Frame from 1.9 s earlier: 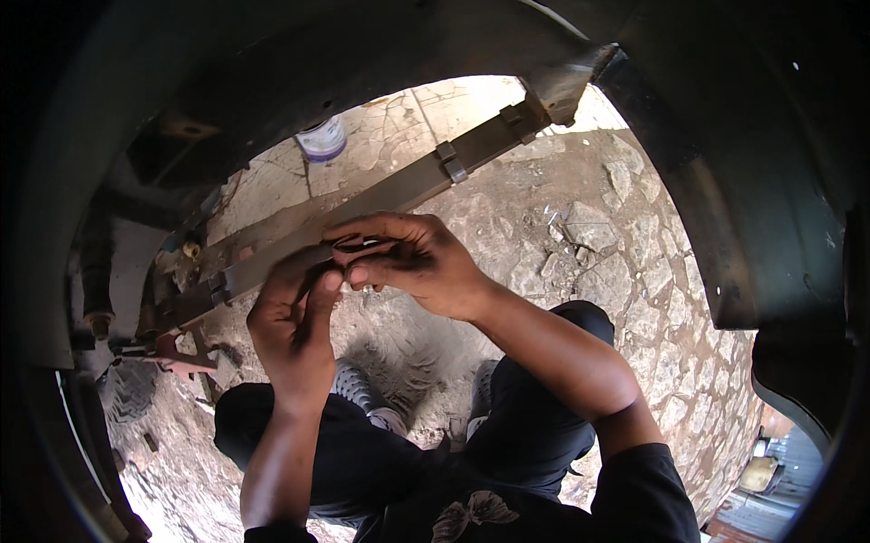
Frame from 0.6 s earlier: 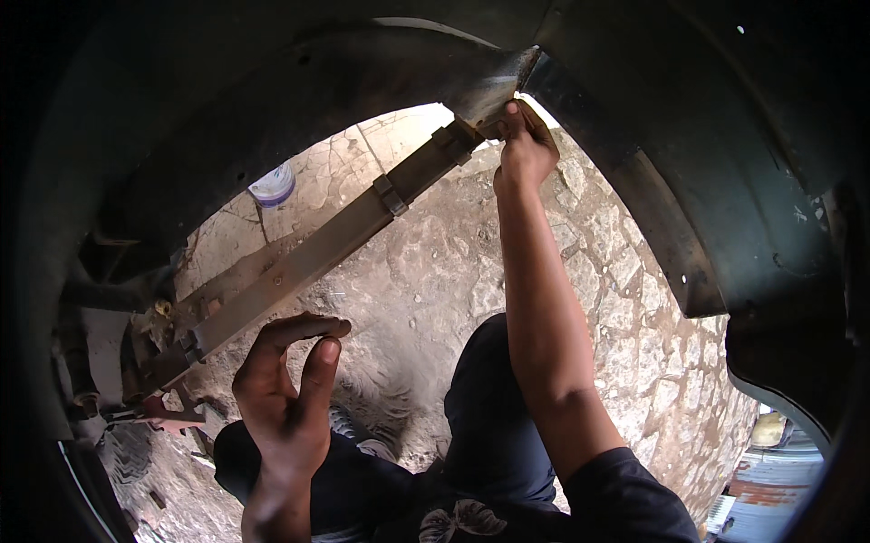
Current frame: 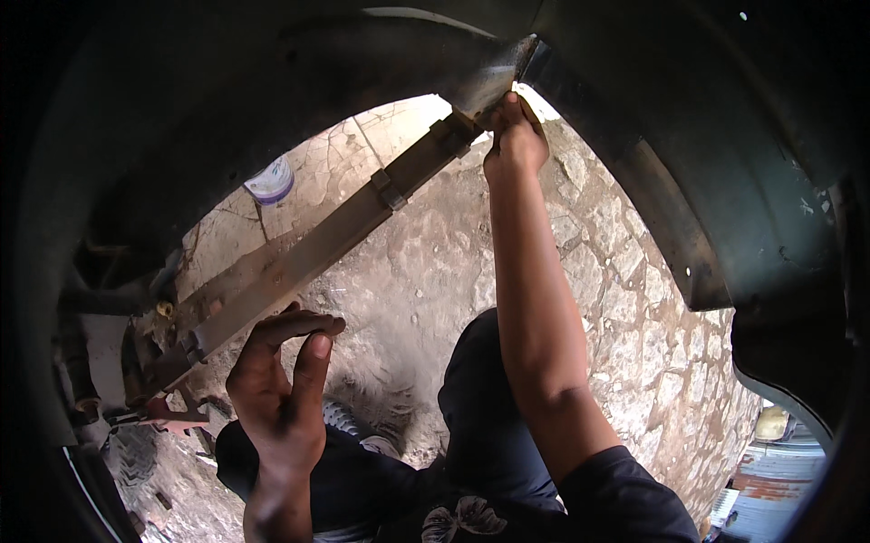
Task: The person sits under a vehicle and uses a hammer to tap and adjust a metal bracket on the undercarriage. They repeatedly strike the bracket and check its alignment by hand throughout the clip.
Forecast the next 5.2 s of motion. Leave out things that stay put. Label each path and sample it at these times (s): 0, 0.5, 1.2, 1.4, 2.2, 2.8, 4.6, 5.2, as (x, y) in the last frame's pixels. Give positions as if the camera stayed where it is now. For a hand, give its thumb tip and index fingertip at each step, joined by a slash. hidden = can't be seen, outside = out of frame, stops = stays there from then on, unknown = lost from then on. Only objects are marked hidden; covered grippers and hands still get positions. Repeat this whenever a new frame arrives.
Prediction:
left hand: (322, 339)/(320, 322) (307, 342)/(307, 328) (289, 339)/(304, 323) (287, 336)/(307, 325) (301, 343)/(300, 322) (328, 344)/(328, 321) (319, 365)/(321, 335) (305, 350)/(308, 325)

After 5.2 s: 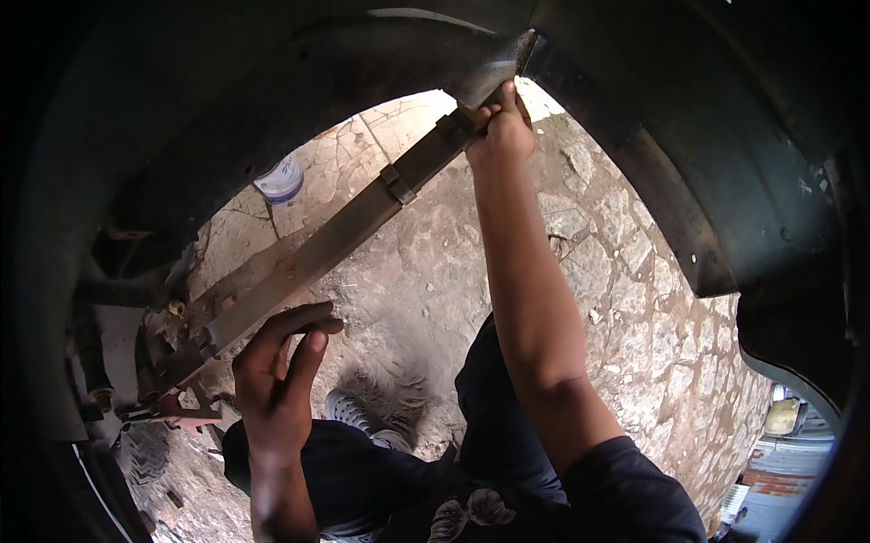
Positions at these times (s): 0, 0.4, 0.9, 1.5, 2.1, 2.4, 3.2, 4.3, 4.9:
small dark folded piece of sandpaper: (500, 95) (510, 96) (511, 91) (512, 99) (497, 104) (511, 115) (496, 109) (506, 107) (469, 168)
left hand: (321, 335)/(324, 311) (323, 341)/(326, 317) (309, 342)/(314, 318) (303, 348)/(313, 320) (304, 342)/(311, 309) (298, 339)/(301, 316) (325, 338)/(324, 315) (346, 339)/(340, 317) (351, 337)/(343, 316)
right hand: (512, 84)/(502, 82) (514, 86)/(504, 84) (519, 85)/(508, 85) (515, 92)/(507, 86) (512, 95)/(503, 91) (526, 107)/(518, 106) (498, 112)/(506, 110) (509, 101)/(516, 99) (459, 180)/(461, 165)

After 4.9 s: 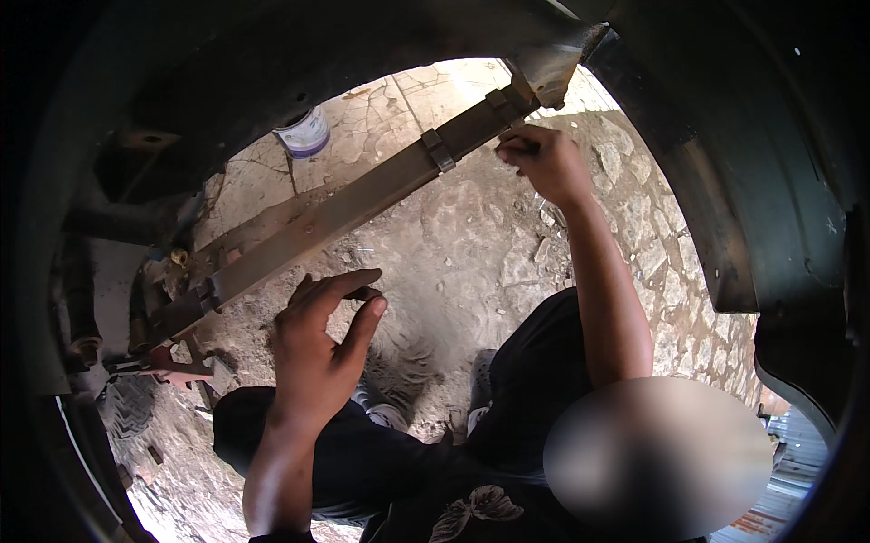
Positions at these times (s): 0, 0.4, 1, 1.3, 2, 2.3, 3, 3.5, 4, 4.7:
small dark folded piece of sandpaper: (514, 145) (391, 225) (528, 118) (577, 111) (539, 129) (524, 163) (450, 190) (456, 134) (474, 108) (485, 99)
left hand: (379, 302)/(372, 278) (391, 289)/(377, 251) (366, 286)/(355, 258) (446, 245)/(437, 210) (503, 134)/(505, 146) (524, 144)/(534, 159) (437, 170)/(458, 178) (464, 138)/(459, 141) (489, 110)/(480, 102) (504, 104)/(493, 95)
right hand: (502, 155)/(505, 141) (389, 238)/(388, 220) (511, 130)/(511, 114) (584, 103)/(585, 87) (535, 135)/(539, 124) (529, 167)/(534, 157) (456, 193)/(456, 178) (494, 204)/(489, 188) (473, 264)/(474, 228) (482, 278)/(479, 237)

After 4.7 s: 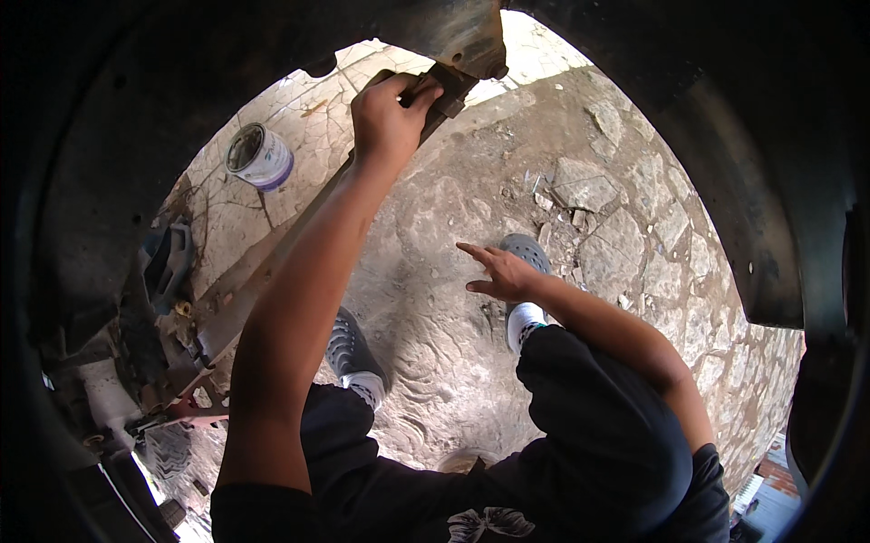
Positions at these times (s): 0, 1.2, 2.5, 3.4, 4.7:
left hand: (437, 89)/(424, 81) (438, 83)/(426, 78) (438, 100)/(421, 95) (435, 103)/(424, 98) (413, 95)/(406, 93)
right hand: (471, 288)/(461, 242) (472, 295)/(468, 267) (475, 275)/(471, 235) (495, 101)/(477, 91) (505, 77)/(477, 85)

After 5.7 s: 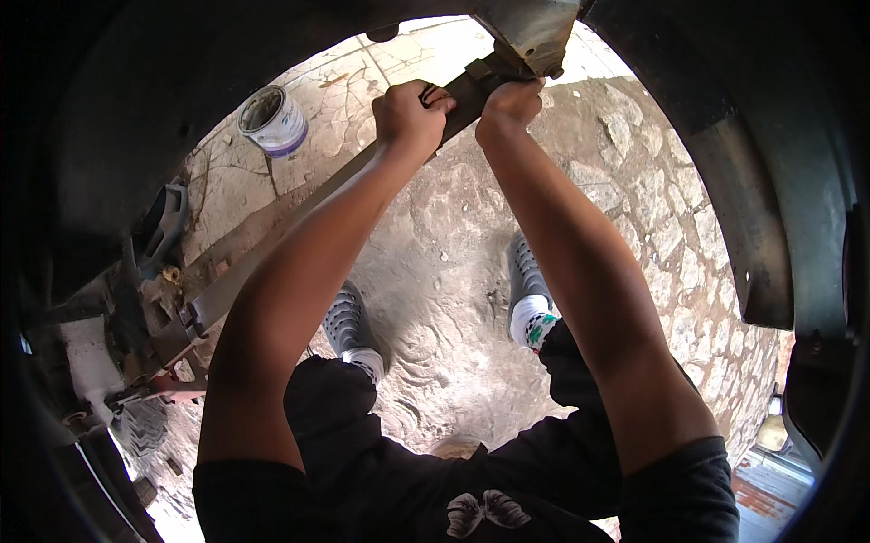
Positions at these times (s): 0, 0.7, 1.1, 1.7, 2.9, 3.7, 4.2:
small dark folded piece of sandpaper: (432, 95) (438, 81) (434, 89) (437, 69) (424, 71) (426, 80) (349, 235)
left hand: (455, 97)/(440, 99) (458, 90)/(438, 88) (457, 93)/(435, 92) (457, 79)/(438, 79) (443, 83)/(423, 84) (433, 94)/(420, 91) (362, 264)/(356, 252)
right hand: (548, 81)/(509, 86) (548, 79)/(509, 89) (548, 80)/(507, 89) (545, 80)/(504, 89) (542, 78)/(504, 89) (548, 77)/(510, 79) (513, 197)/(516, 190)

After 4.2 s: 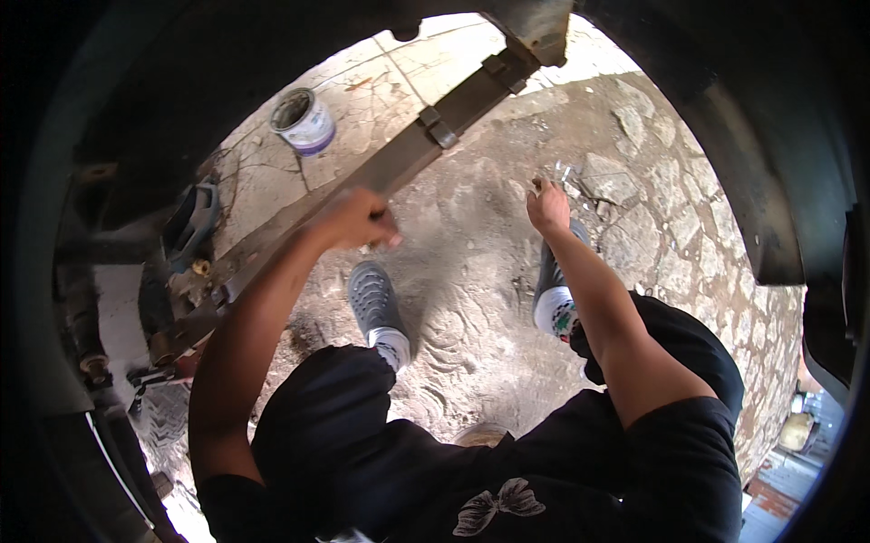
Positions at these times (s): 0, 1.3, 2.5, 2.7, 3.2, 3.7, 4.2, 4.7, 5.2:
small dark folded piece of sandpaper: (381, 217) (392, 346) hidden hidden hidden hidden hidden hidden hidden
wire brush with wooden handle: (299, 339) (299, 339) (299, 339) (299, 339) (293, 376) (345, 331) (526, 88) (532, 75) (542, 48)
left hand: (393, 243)/(387, 234) (400, 360)/(385, 346) (311, 355)/(302, 350) (316, 374)/(303, 394) (337, 378)/(322, 384) (389, 337)/(396, 339) (452, 321)/(446, 317) (465, 296)/(462, 293) (472, 297)/(469, 296)
right hand: (534, 186)/(538, 181) (450, 357)/(455, 330) (332, 286)/(329, 292) (342, 299)/(339, 306) (353, 292)/(342, 297) (389, 321)/(391, 319) (520, 133)/(521, 100) (540, 119)/(516, 75) (544, 93)/(523, 51)

